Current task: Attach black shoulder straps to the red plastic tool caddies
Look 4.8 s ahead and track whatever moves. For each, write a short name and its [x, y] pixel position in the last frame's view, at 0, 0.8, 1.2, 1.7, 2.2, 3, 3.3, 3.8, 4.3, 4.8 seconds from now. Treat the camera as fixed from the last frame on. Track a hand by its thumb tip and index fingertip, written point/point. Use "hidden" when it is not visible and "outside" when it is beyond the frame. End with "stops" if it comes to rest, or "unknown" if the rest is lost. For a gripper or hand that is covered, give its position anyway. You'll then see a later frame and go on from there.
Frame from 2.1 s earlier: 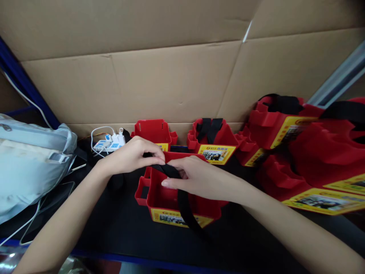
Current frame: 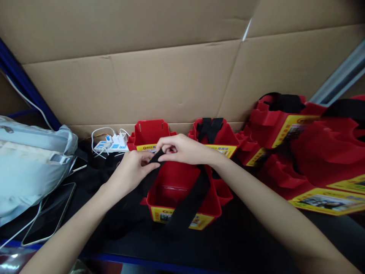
red plastic tool caddy: [182, 192] [182, 193] [182, 193] [181, 192] [181, 188] [181, 185] [181, 184] [180, 186] [179, 198] [176, 209]
black shoulder strap: [171, 198] [183, 207] [186, 211] [185, 212] [183, 210] [178, 197] [178, 188] [183, 180] [181, 168] [183, 159]
left hand: [160, 163]/[157, 165] [157, 160]/[151, 167] [157, 161]/[152, 168] [157, 168]/[151, 172] [158, 164]/[153, 168] [166, 161]/[160, 157] [162, 155]/[161, 154] [164, 154]/[165, 150] [152, 180]/[154, 178] [167, 145]/[166, 144]
right hand: [160, 157]/[158, 155] [166, 156]/[159, 157] [166, 155]/[160, 157] [175, 141]/[172, 142] [177, 141]/[175, 143] [177, 148]/[171, 152] [179, 145]/[173, 148] [177, 147]/[172, 151] [170, 144]/[167, 147] [213, 168]/[213, 169]

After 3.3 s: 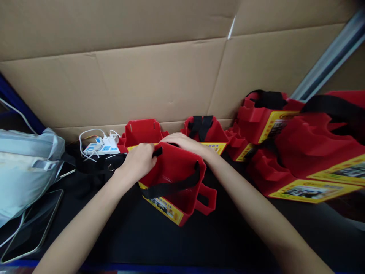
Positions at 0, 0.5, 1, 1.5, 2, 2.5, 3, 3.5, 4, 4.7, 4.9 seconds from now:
red plastic tool caddy: [172, 183] [171, 186] [171, 198] [168, 209] stops
black shoulder strap: [170, 188] [174, 179] [173, 167] [174, 158] [179, 151] [168, 144] [168, 150] [169, 155] [168, 142] [173, 143] [166, 146]
left hand: [153, 155]/[152, 154] [154, 154]/[156, 150] [143, 182]/[145, 179] [157, 145]/[156, 144] [163, 154]/[165, 150] [149, 141]/[151, 141] [161, 132]/[155, 143] [158, 131]/[163, 132] [169, 136]/[165, 136] [170, 138]/[169, 139] [166, 139]/[164, 139]
right hand: [170, 144]/[164, 147] [168, 146]/[163, 150] [161, 143]/[159, 147] [203, 165]/[204, 166] [204, 147]/[201, 154] [188, 142]/[188, 148] [211, 168]/[205, 159] [217, 152]/[205, 149] [174, 129]/[176, 132] [176, 133]/[174, 131] [170, 146]/[169, 145]

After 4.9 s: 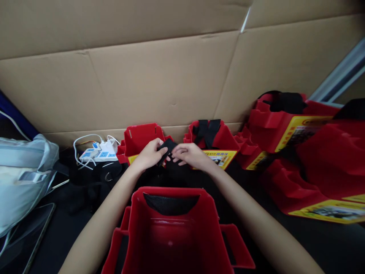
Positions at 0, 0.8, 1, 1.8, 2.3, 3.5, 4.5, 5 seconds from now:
black shoulder strap: [168, 156] [149, 156] [162, 157] [172, 147] [179, 156] [176, 156] [175, 156] [175, 153]
left hand: [169, 148]/[167, 149] [152, 129]/[150, 135] [157, 133]/[156, 136] [169, 141]/[168, 140] [178, 146]/[179, 150] [178, 148]/[178, 151] [172, 150]/[169, 143] [167, 153]/[172, 147]

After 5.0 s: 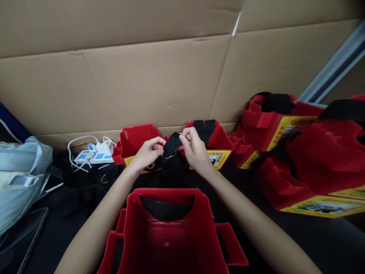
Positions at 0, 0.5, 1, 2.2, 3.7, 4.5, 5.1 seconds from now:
black shoulder strap: [171, 153] [168, 152] [170, 153] [167, 152] [169, 151] [174, 145] [174, 149]
left hand: [163, 153]/[168, 147] [161, 151]/[168, 148] [167, 148]/[170, 148] [170, 146]/[167, 147] [171, 142]/[168, 153] [168, 147]/[158, 153] [166, 151]/[167, 145]
right hand: [181, 136]/[183, 139] [172, 149]/[175, 150] [170, 152]/[176, 152] [171, 149]/[173, 146] [176, 142]/[179, 143] [204, 123]/[209, 123] [173, 144]/[173, 140]

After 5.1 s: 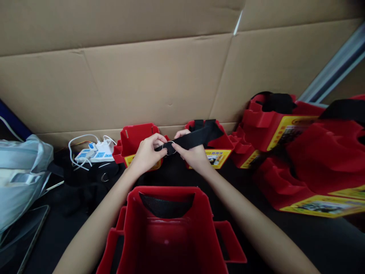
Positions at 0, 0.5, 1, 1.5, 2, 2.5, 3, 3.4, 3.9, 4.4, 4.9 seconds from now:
black shoulder strap: [174, 148] [173, 155] [173, 155] [172, 157] [171, 158] [172, 157] [171, 157] [173, 153] [176, 159] [174, 162] [171, 164]
left hand: [167, 150]/[167, 144] [168, 153]/[172, 149] [167, 152]/[170, 146] [164, 153]/[178, 151] [165, 154]/[171, 149] [168, 154]/[165, 148] [170, 152]/[168, 153] [177, 153]/[175, 152] [174, 152]/[169, 153] [169, 162]/[171, 157] [161, 154]/[169, 147]
right hand: [173, 143]/[174, 140] [179, 160]/[179, 156] [170, 155]/[181, 152] [170, 158]/[174, 148] [173, 153]/[169, 145] [172, 147]/[173, 145] [169, 152]/[167, 148] [176, 146]/[177, 144] [173, 152]/[175, 147] [175, 163]/[169, 158] [178, 169]/[173, 168]

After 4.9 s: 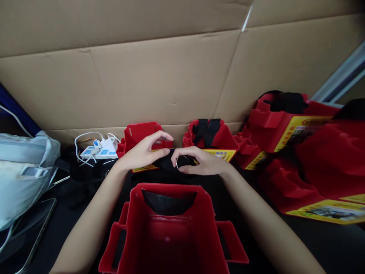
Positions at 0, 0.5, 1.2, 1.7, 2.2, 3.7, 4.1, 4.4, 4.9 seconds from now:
black shoulder strap: [174, 162] [177, 161] [174, 161] [172, 155] [170, 150] [159, 197] [166, 212] [166, 206] [169, 214]
left hand: [164, 153]/[172, 146] [169, 163]/[155, 164] [175, 165]/[166, 163] [164, 156]/[162, 157] [149, 146]/[148, 147] [161, 167]/[158, 174] [152, 238]/[150, 244] [146, 240]/[143, 249] [151, 172]/[138, 184]
right hand: [180, 168]/[176, 166] [183, 156]/[179, 154] [175, 158]/[174, 151] [182, 153]/[180, 153] [196, 155]/[193, 156] [166, 167]/[170, 162] [190, 233]/[179, 233] [183, 259]/[183, 253] [181, 186]/[182, 168]

